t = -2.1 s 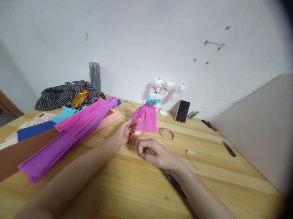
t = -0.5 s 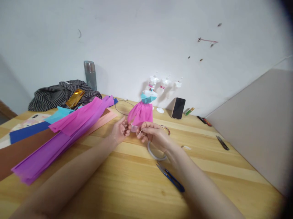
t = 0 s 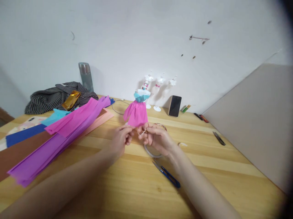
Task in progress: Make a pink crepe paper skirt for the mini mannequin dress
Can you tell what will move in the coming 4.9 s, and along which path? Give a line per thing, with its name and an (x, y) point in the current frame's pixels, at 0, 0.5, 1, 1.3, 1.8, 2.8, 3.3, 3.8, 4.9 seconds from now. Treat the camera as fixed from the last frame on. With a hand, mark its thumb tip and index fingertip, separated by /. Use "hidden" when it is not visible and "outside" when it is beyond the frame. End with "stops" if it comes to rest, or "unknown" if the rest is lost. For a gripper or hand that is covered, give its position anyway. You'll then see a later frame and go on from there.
mini mannequin with pink and blue paper dress: (139, 108) (139, 108) (139, 108) (139, 108) (139, 108) hidden hidden (150, 126) (151, 128)
thin strip of double-sided tape: (143, 132) (148, 132) (144, 133) (144, 133) (151, 126) (159, 133) (159, 152) (151, 153) (145, 150)
left hand: (133, 128)/(134, 129) (141, 133)/(140, 133) (142, 136)/(139, 138) (141, 138)/(138, 141) (134, 131)/(132, 136) unknown
right hand: (145, 129)/(146, 130) (150, 129)/(149, 129) (150, 127)/(152, 130) (152, 127)/(153, 131) (163, 124)/(164, 129) (175, 128)/(178, 133) (166, 148)/(176, 152) (156, 152)/(164, 151) (155, 150)/(161, 150)

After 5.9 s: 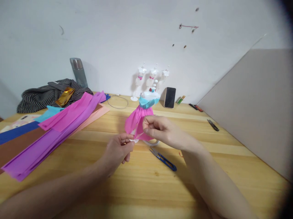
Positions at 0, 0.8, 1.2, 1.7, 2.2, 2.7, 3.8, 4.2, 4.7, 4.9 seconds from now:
thin strip of double-sided tape: (139, 136) (138, 135) (138, 132) stops
left hand: (137, 142)/(134, 139) (137, 140)/(135, 139) (136, 139)/(133, 142) (136, 139)/(133, 143) (138, 139)/(133, 144) stops
right hand: (147, 134)/(152, 133) (145, 133)/(150, 133) (143, 127)/(146, 130) (143, 124)/(143, 127) (150, 118)/(148, 119) (133, 156)/(134, 163) (134, 144)/(136, 155) (136, 145)/(137, 156) (142, 151)/(133, 137) (143, 148)/(136, 137)

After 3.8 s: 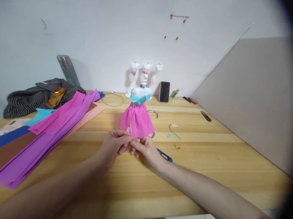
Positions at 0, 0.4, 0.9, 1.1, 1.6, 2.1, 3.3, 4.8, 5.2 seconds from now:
thin strip of double-sided tape: (130, 128) (130, 128) (131, 127) (131, 128) (134, 130) (136, 134) (133, 142) (133, 146) (132, 148)
left hand: (133, 137)/(127, 143) (132, 137)/(128, 142) (130, 138)/(128, 141) (132, 138)/(129, 144) (134, 137)/(131, 143) (133, 138)/(131, 145) (127, 140)/(124, 146) (131, 134)/(122, 140) (130, 133)/(120, 139)
right hand: (129, 141)/(132, 152) (131, 142)/(133, 152) (137, 148)/(127, 135) (138, 144)/(130, 134) (142, 125)/(136, 125) (144, 137)/(143, 139) (145, 148)/(143, 153) (142, 154)/(138, 162) (141, 158)/(140, 165)

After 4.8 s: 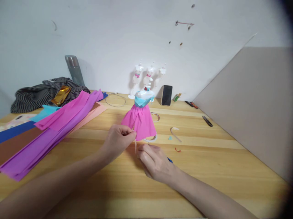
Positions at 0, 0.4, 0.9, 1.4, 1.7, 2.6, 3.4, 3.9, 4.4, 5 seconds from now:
thin strip of double-sided tape: (136, 145) (134, 147) (134, 152) (140, 130) (138, 130) stops
left hand: (133, 133)/(124, 139) (133, 133)/(123, 138) (133, 133)/(125, 141) (133, 136)/(126, 145) (132, 137)/(126, 146) (133, 138)/(128, 146) (133, 137)/(130, 144) (137, 136)/(133, 144) (135, 138)/(129, 145) (138, 136)/(133, 145)
right hand: (144, 154)/(140, 161) (143, 158)/(141, 164) (144, 156)/(148, 162) (143, 142)/(139, 146) (141, 141)/(137, 145) (142, 147)/(134, 142) (142, 149)/(135, 141) (142, 150)/(134, 142) (141, 152)/(133, 141) (148, 130)/(142, 129)

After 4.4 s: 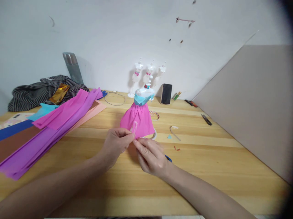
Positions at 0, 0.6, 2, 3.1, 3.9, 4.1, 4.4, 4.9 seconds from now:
left hand: (134, 136)/(128, 144) (137, 135)/(132, 143) (135, 136)/(132, 145) (133, 137)/(128, 150) (135, 131)/(138, 133) (137, 132)/(139, 134) (137, 132)/(137, 135) (137, 131)/(135, 137)
right hand: (140, 150)/(132, 140) (147, 129)/(142, 127) (137, 125)/(133, 129) (138, 123)/(134, 125) (136, 125)/(133, 124) (137, 125)/(133, 123) (138, 126)/(132, 124) (143, 122)/(134, 119)

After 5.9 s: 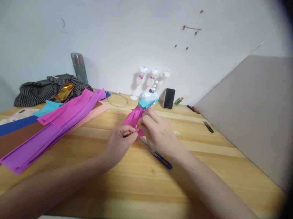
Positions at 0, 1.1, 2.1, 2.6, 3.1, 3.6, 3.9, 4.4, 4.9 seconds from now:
left hand: (137, 134)/(135, 140) (138, 134)/(136, 139) (142, 135)/(135, 139) (144, 135)/(134, 141) (142, 136)/(132, 141) (139, 138)/(129, 144) (139, 139)/(129, 145) (137, 139)/(131, 146) (131, 136)/(129, 144)
right hand: (144, 124)/(141, 129) (149, 129)/(136, 126) (146, 133)/(144, 146) (136, 145)/(136, 142) (135, 142)/(135, 142) (135, 141)/(136, 143) (136, 141)/(137, 144) (136, 141)/(138, 148) (136, 140)/(138, 143)

